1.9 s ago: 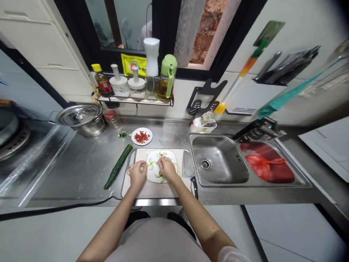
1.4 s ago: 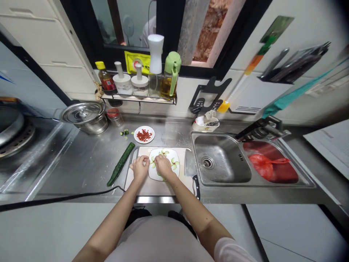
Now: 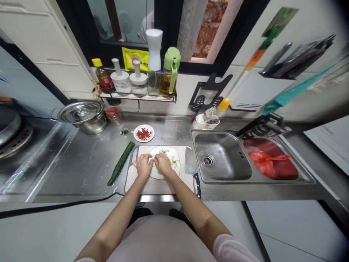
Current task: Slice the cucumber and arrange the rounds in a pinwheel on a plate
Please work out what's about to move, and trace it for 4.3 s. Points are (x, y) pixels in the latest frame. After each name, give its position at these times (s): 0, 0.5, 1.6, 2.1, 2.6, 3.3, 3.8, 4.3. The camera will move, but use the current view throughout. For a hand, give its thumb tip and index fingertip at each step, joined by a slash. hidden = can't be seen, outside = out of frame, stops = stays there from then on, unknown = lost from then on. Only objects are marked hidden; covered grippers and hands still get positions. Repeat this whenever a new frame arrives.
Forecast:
left hand: (152, 159)/(152, 157) (151, 159)/(151, 157) (150, 158)/(150, 156) (171, 160)/(170, 159) (173, 160)/(171, 159) (163, 155)/(164, 154) (147, 168)/(145, 163) (152, 173)/(149, 168)
right hand: (155, 158)/(155, 159) (157, 157)/(156, 158) (170, 155)/(169, 156) (177, 161)/(179, 161) (176, 161)/(177, 162) (186, 161)/(185, 163) (182, 171)/(182, 169) (177, 171)/(178, 169)

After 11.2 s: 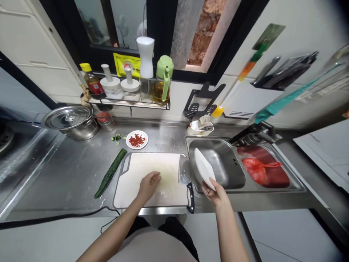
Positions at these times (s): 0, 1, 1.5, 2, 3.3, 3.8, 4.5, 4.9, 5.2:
empty white square plate: (204, 169) (165, 143) stops
long green cucumber: (111, 172) (111, 172) (111, 172) (111, 172) (114, 167) (114, 165) (132, 181) (130, 184) (129, 185)
black-handled cleaver: (187, 180) (187, 180) (187, 180) (187, 180) (187, 178) (186, 177) (189, 179) (186, 178) (176, 175)
left hand: (159, 176)/(160, 174) (156, 149)/(154, 145) (154, 150)/(153, 145) (152, 150)/(152, 146) (121, 162)/(116, 155) (119, 160)/(117, 153) (140, 177)/(145, 170) (139, 180)/(145, 172) (142, 180)/(147, 170)
right hand: (207, 178)/(208, 177) (175, 148)/(177, 149) unknown

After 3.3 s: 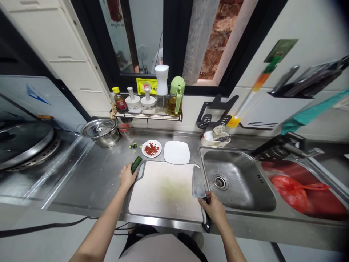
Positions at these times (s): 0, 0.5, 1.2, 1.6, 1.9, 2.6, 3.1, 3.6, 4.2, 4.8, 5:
long green cucumber: (130, 174) (130, 171) (145, 189) (143, 191) stops
black-handled cleaver: (201, 193) (200, 191) (203, 193) (199, 192) (189, 188) (169, 189) (167, 189) (166, 187) (166, 186) stops
left hand: (136, 170)/(132, 162) (134, 167)/(133, 160) (153, 186)/(158, 179) (151, 188)/(157, 181) (155, 188)/(160, 179) (157, 186)/(164, 180) stops
right hand: (201, 197)/(205, 195) (202, 199)/(205, 194) (205, 202)/(206, 195) (202, 200)/(202, 197) (192, 194)/(191, 196) (175, 199)/(174, 197) (174, 201)/(172, 200) (173, 198)/(170, 196) unknown

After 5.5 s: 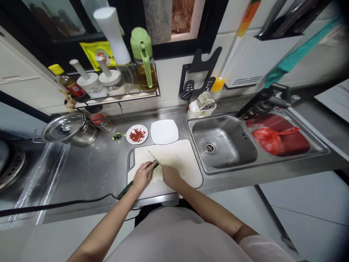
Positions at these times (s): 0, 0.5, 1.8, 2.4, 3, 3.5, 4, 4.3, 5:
black-handled cleaver: (160, 164) (159, 163) (172, 166) (174, 165) (176, 162) (179, 160) (178, 160) (178, 161) (163, 166)
thin round cucumber slice: hidden hidden (164, 162) (166, 162) (151, 156) (141, 152) (138, 151) (138, 152) (137, 153)
left hand: (151, 168)/(157, 161) (151, 168)/(157, 161) (166, 167)/(165, 159) (164, 167)/(166, 165) (157, 160)/(157, 161) (140, 152)/(139, 152) (136, 151)/(137, 151) (134, 150)/(135, 150) (154, 168)/(157, 163)
right hand: (166, 172)/(163, 171) (166, 171)/(163, 170) (176, 169)/(174, 163) (180, 167)/(178, 160) (184, 166)/(182, 159) (186, 167)/(184, 160) (185, 167)/(183, 160) (183, 166)/(182, 161) (169, 173)/(169, 172)

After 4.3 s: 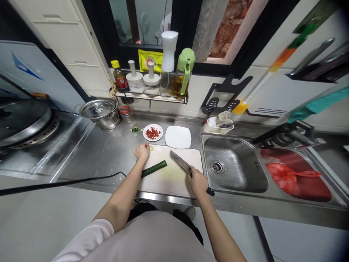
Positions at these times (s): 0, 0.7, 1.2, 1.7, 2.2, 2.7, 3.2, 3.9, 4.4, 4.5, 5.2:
black-handled cleaver: (185, 167) (171, 167) (170, 167) (169, 167) (170, 170) (169, 169) (169, 168) (169, 168) (168, 168) (168, 167) (167, 164)
left hand: (147, 146)/(148, 146) (162, 166)/(166, 163) stops
right hand: (190, 173)/(190, 169) (176, 175)/(175, 174) (175, 176)/(174, 176) (174, 176)/(173, 176) (175, 179)/(174, 178) (175, 177)/(173, 177) (174, 176)/(172, 176) (174, 176)/(171, 175) (173, 175)/(170, 174) (173, 174)/(170, 172) (173, 172)/(170, 171)

